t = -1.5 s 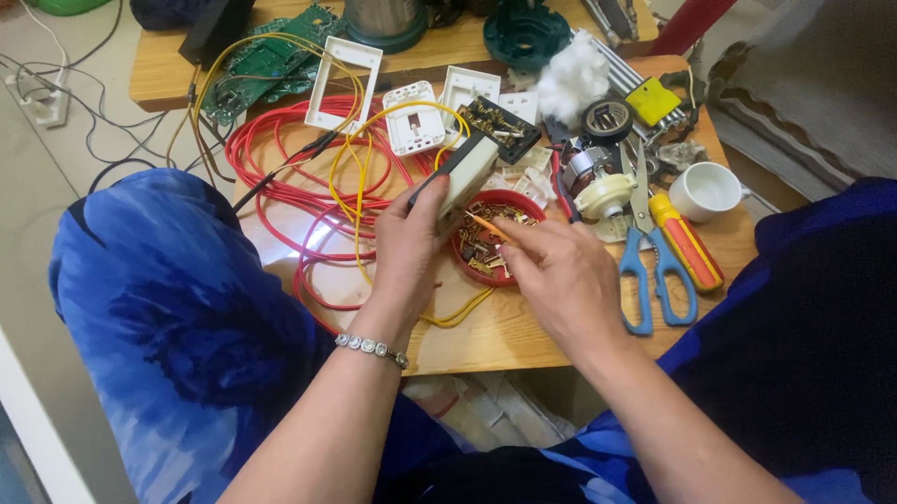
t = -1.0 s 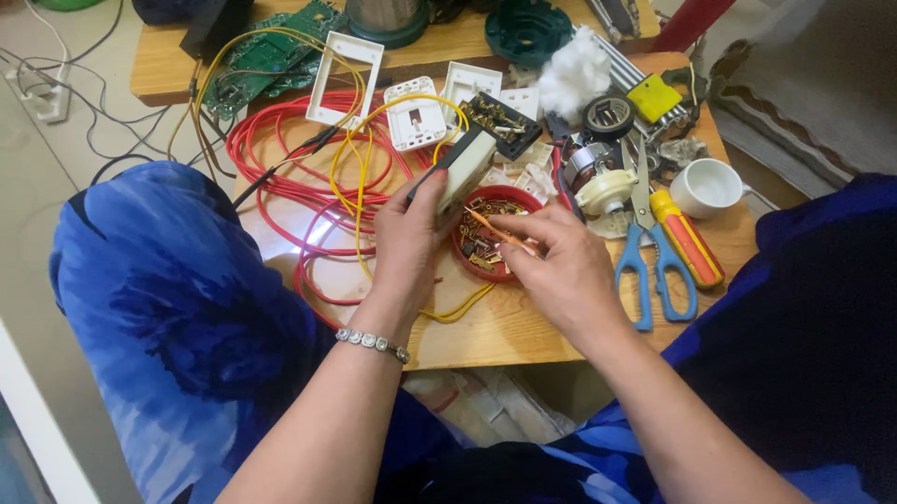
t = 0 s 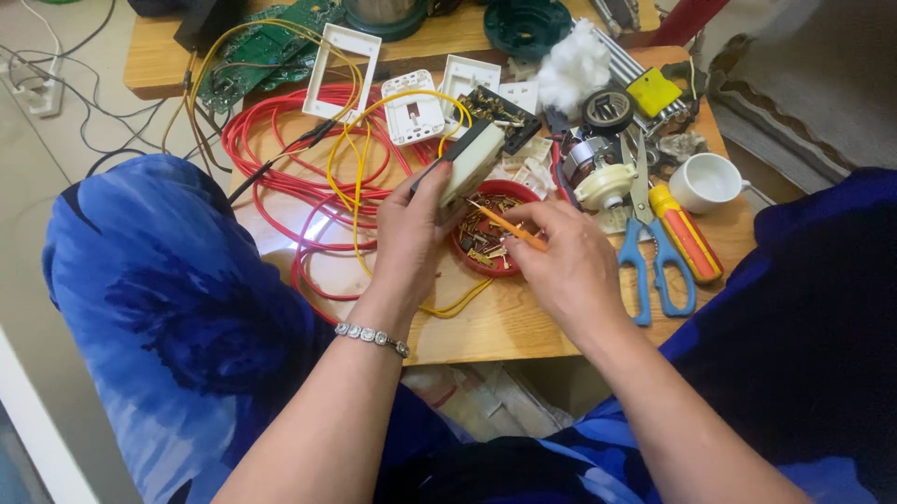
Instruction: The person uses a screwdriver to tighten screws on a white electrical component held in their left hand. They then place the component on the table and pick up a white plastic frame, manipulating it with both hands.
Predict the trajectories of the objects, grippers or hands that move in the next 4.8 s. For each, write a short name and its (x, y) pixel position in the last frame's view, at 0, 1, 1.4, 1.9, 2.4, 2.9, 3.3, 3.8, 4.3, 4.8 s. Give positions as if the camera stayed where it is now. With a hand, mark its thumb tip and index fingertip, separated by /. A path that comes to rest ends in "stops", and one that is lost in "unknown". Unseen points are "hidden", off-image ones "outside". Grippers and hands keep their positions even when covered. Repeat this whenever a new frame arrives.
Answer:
small orange screwdriver: (510, 227) (534, 254) (535, 252) (533, 253) (528, 256) (534, 253) (536, 240) (533, 222) (536, 244) (544, 232)
black socket base with brass terminals: (455, 153) (497, 161) (498, 159) (501, 161) (500, 156) (501, 155) (498, 155) (496, 156) (459, 143) (465, 148)
cream plastic socket cover: (474, 164) (514, 177) (511, 177) (513, 179) (508, 177) (510, 176) (507, 176) (506, 176) (472, 158) (478, 166)
left hand: (454, 162)/(447, 159) (495, 181)/(486, 168) (483, 175)/(479, 168) (487, 167)/(481, 163) (486, 169)/(483, 165) (485, 166)/(482, 164) (483, 169)/(480, 165) (478, 170)/(477, 168) (444, 160)/(442, 158) (450, 167)/(444, 162)
right hand: (512, 242)/(504, 216) (497, 219)/(507, 218) (490, 217)/(496, 215) (493, 221)/(499, 220) (493, 216)/(495, 223) (489, 217)/(500, 217) (487, 223)/(498, 220) (498, 229)/(503, 218) (496, 223)/(501, 226) (505, 210)/(500, 212)

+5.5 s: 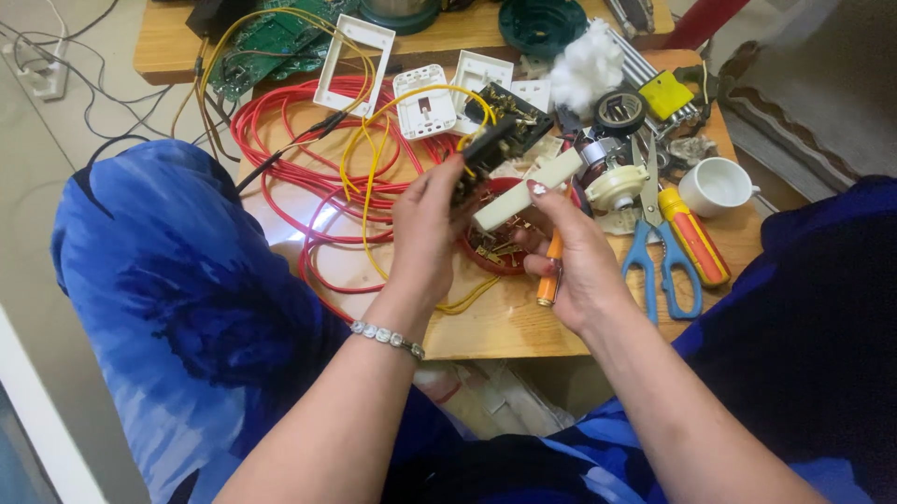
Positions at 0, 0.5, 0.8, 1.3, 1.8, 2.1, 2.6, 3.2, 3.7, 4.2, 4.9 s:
small orange screwdriver: (552, 260) (567, 256) (601, 201) (574, 217) (592, 207) (588, 203) (539, 215) (500, 208) (500, 207) (499, 206) (510, 223)
black socket base with brass terminals: (484, 154) (452, 153) (449, 156) (437, 144) (437, 142) (453, 146) (456, 139) (467, 140) (467, 143) (471, 146) (474, 147)
cream plastic socket cover: (527, 190) (542, 193) (563, 206) (532, 206) (562, 225) (554, 228) (563, 220) (576, 208) stops
left hand: (465, 155)/(468, 158) (423, 148)/(436, 160) (416, 147)/(425, 156) (406, 134)/(417, 144) (402, 136)/(413, 147) (429, 146)/(436, 159) (430, 145)/(440, 149) (434, 144)/(444, 148) (437, 146)/(447, 154) (442, 149)/(451, 160) (444, 149)/(452, 162)
right hand: (533, 179)/(525, 191) (557, 180)/(535, 188) (548, 204)/(585, 184) (531, 202)/(544, 195) (552, 243)/(602, 194) (541, 237)/(593, 191) (529, 229)/(537, 188) (519, 222)/(505, 218) (521, 227)/(503, 227) (521, 223)/(506, 224) (521, 224)/(512, 231)

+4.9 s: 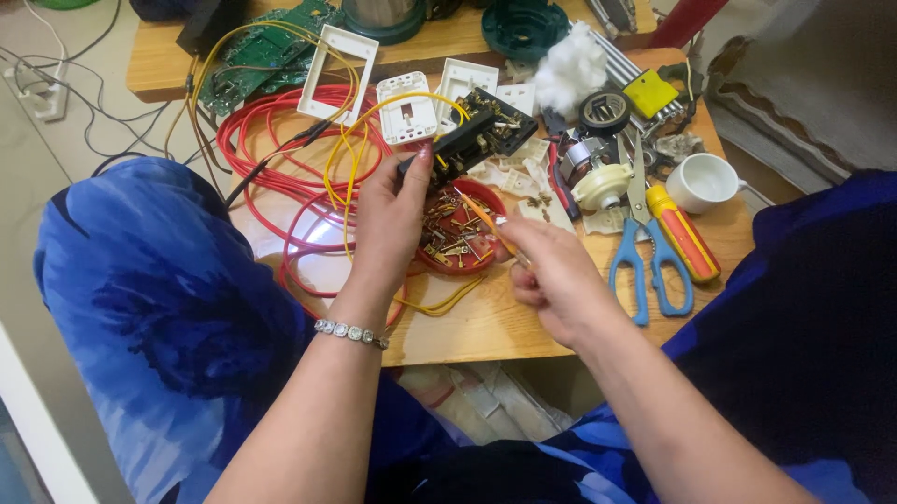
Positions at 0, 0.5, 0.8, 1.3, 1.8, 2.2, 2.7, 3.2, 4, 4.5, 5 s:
left hand: (424, 153)/(434, 166) (434, 157)/(438, 174) (423, 155)/(431, 172) (421, 154)/(430, 169) (422, 155)/(430, 171) (421, 156)/(428, 170) (422, 157)/(430, 169) (423, 157)/(431, 171) (425, 158)/(431, 173) (395, 155)/(407, 170) (411, 156)/(421, 172)
right hand: (501, 224)/(493, 232) (498, 228)/(489, 229) (492, 229)/(483, 215) (502, 222)/(486, 226) (505, 224)/(497, 205) (507, 228)/(501, 201) (505, 228)/(501, 207) (509, 231)/(504, 206) (503, 239)/(500, 210) stops

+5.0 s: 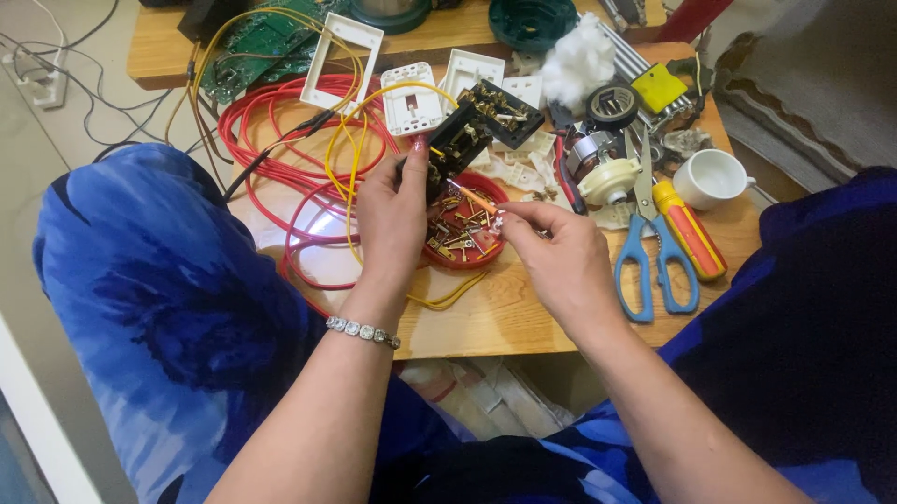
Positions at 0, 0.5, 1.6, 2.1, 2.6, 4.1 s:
small orange screwdriver: (485, 204) (486, 200) (491, 204) (499, 206) (500, 200) (506, 205)
black socket base with brass terminals: (453, 148) (448, 160) (458, 139) (456, 153) (458, 153) (464, 164)
left hand: (416, 147)/(426, 164) (411, 149)/(430, 168) (422, 148)/(432, 156) (426, 150)/(433, 164) (427, 154)/(442, 169) (429, 155)/(446, 174)
right hand: (506, 219)/(501, 208) (512, 220)/(503, 209) (507, 220)/(504, 227) (507, 221)/(505, 204) stops

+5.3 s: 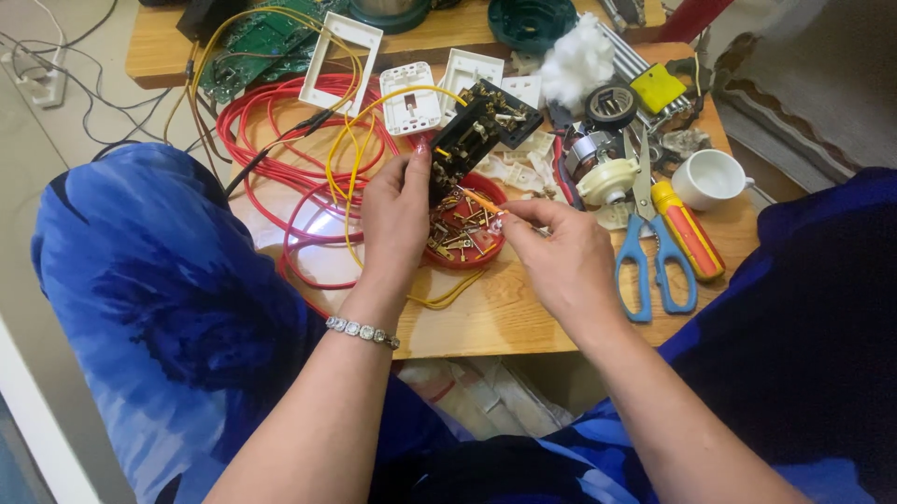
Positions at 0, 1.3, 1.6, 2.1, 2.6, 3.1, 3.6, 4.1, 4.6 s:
small orange screwdriver: (489, 204) (519, 222) (497, 193) (492, 198) (491, 208) (496, 210) (502, 212) (497, 201) (502, 202)
left hand: (419, 150)/(434, 165) (427, 151)/(437, 164) (431, 155)/(438, 165) (437, 153)/(445, 163) (442, 156)/(447, 159) (444, 159)/(451, 164) (438, 160)/(446, 167) (442, 156)/(449, 161) (437, 150)/(444, 157)
right hand: (504, 222)/(504, 212) (521, 235)/(516, 216) (519, 211)/(512, 197) (517, 214)/(510, 207) (501, 222)/(482, 228) (502, 229)/(497, 210) (502, 225)/(499, 200) (514, 215)/(500, 224) (530, 214)/(507, 206)

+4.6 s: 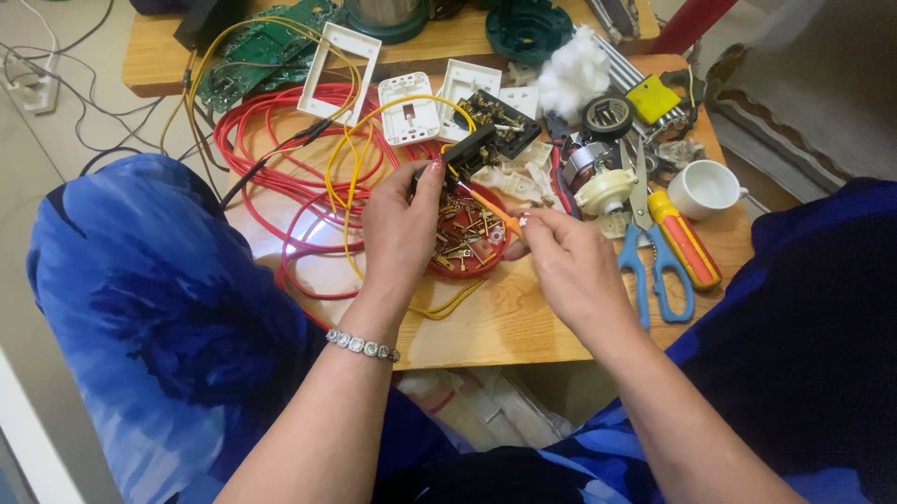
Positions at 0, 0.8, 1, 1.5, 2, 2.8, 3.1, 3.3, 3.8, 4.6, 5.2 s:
black socket base with brass terminals: (465, 154) (461, 155) (463, 155) (464, 149) (458, 142) (465, 148) (465, 154) (465, 155) (466, 157) (461, 150) (449, 148)
left hand: (436, 162)/(443, 169) (434, 163)/(440, 168) (433, 162)/(439, 168) (433, 163)/(439, 159) (438, 168)/(441, 155) (439, 167)/(444, 157) (429, 163)/(438, 159) (427, 161)/(442, 159) (433, 161)/(446, 162) (434, 163)/(443, 155) (419, 155)/(424, 145)
right hand: (529, 226)/(506, 217) (519, 231)/(518, 200) (529, 222)/(513, 216) (528, 223)/(516, 202) (522, 229)/(521, 198) (523, 217)/(516, 198) (528, 224)/(518, 210) (527, 221)/(516, 209) (522, 221)/(511, 211) (524, 222)/(513, 208) (515, 231)/(509, 216)

